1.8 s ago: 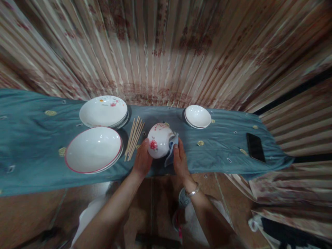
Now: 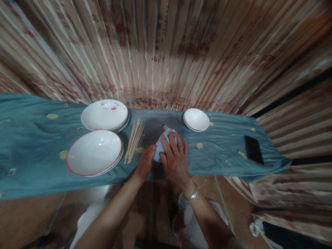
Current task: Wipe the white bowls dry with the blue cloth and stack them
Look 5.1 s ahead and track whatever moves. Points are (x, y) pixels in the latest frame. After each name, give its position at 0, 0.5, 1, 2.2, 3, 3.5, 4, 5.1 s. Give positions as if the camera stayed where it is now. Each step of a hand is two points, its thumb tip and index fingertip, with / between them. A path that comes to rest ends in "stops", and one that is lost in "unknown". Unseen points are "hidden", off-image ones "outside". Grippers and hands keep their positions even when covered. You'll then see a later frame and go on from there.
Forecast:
white bowl with red flower print: (166, 145) (168, 148) (164, 143) (157, 140) (167, 146) (169, 148) (160, 145) (152, 140)
blue cloth: (163, 143) (178, 140) (177, 146) (166, 148) (163, 143) (181, 142) (174, 150) (155, 150)
left hand: (158, 149)/(159, 149) (158, 148)/(161, 154) (150, 141)/(156, 142) (146, 139)/(154, 133) (154, 147)/(164, 150) (159, 148)/(166, 153) (151, 142)/(158, 140) (142, 139)/(151, 139)
right hand: (161, 153)/(160, 137) (182, 137)/(177, 128) (181, 140)/(176, 132) (162, 158)/(171, 143) (163, 150)/(165, 134) (182, 138)/(178, 132) (179, 144)/(175, 138) (152, 161)/(158, 145)

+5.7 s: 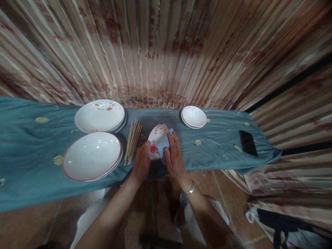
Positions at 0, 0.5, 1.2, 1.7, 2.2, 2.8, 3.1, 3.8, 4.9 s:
left hand: (152, 142)/(157, 144) (152, 148)/(152, 146) (151, 144)/(153, 142) (147, 140)/(157, 141) (149, 141)/(157, 144) (149, 141)/(157, 144) (149, 143)/(155, 144) (150, 143)/(156, 145) (156, 148)/(161, 148)
right hand: (166, 149)/(169, 132) (166, 150)/(174, 135) (168, 154)/(168, 141) (167, 156)/(167, 141) (168, 153)/(170, 138) (168, 154)/(170, 142) (168, 157)/(168, 144) (167, 155)/(170, 140) (164, 152)/(164, 135)

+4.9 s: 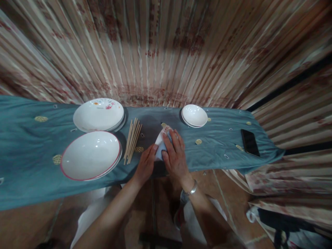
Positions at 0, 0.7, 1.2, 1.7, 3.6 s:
blue cloth: (162, 148) (170, 138) (177, 135) (173, 142) (165, 142)
right hand: (163, 151)/(163, 134) (171, 133)/(166, 124) (176, 127)/(169, 125) (173, 132)/(166, 129) (164, 148)/(170, 130)

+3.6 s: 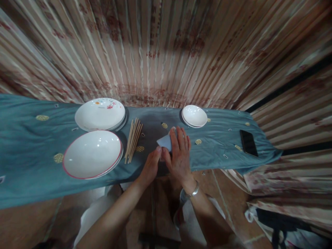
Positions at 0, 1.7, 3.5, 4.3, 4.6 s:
white bowl with red flower print: hidden hidden (161, 141) (168, 137) (177, 137)
blue cloth: (166, 142) (169, 146) (172, 145) (173, 149) (185, 145)
right hand: (165, 148)/(171, 130) (172, 142)/(174, 135) (178, 142)/(176, 131) (165, 155)/(178, 135) (176, 149)/(190, 134)

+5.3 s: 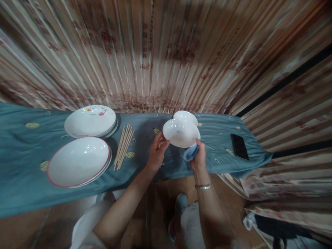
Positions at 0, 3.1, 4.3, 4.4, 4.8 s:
white bowl with red flower print: (181, 133) (189, 122) stops
blue cloth: (190, 152) (118, 181) (111, 184) (112, 183) (149, 169)
white bowl with red rim: (79, 161) (79, 163) (75, 161) (76, 160) (119, 148)
left hand: (169, 140)/(165, 132) (53, 163)/(60, 158) (61, 166)/(49, 152) (63, 164)/(51, 149) (108, 161)/(93, 139)
right hand: (197, 140)/(192, 139) (108, 172)/(112, 154) (103, 175)/(105, 156) (104, 174)/(108, 154) (144, 159)/(143, 143)

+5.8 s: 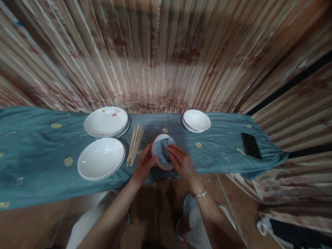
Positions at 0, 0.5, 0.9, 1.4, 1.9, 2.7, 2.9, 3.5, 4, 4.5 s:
blue cloth: (163, 149) (167, 148) (165, 163) (159, 150) (164, 140) (167, 163) (167, 165) (162, 149) (165, 151) (169, 165)
right hand: (170, 153)/(164, 147) (170, 156)/(161, 150) (168, 162)/(156, 161) (161, 156)/(155, 143) (164, 152)/(161, 140) (168, 159)/(160, 161) (165, 158)/(157, 159) (164, 157)/(157, 145) (169, 157)/(161, 151) (166, 159)/(159, 161)

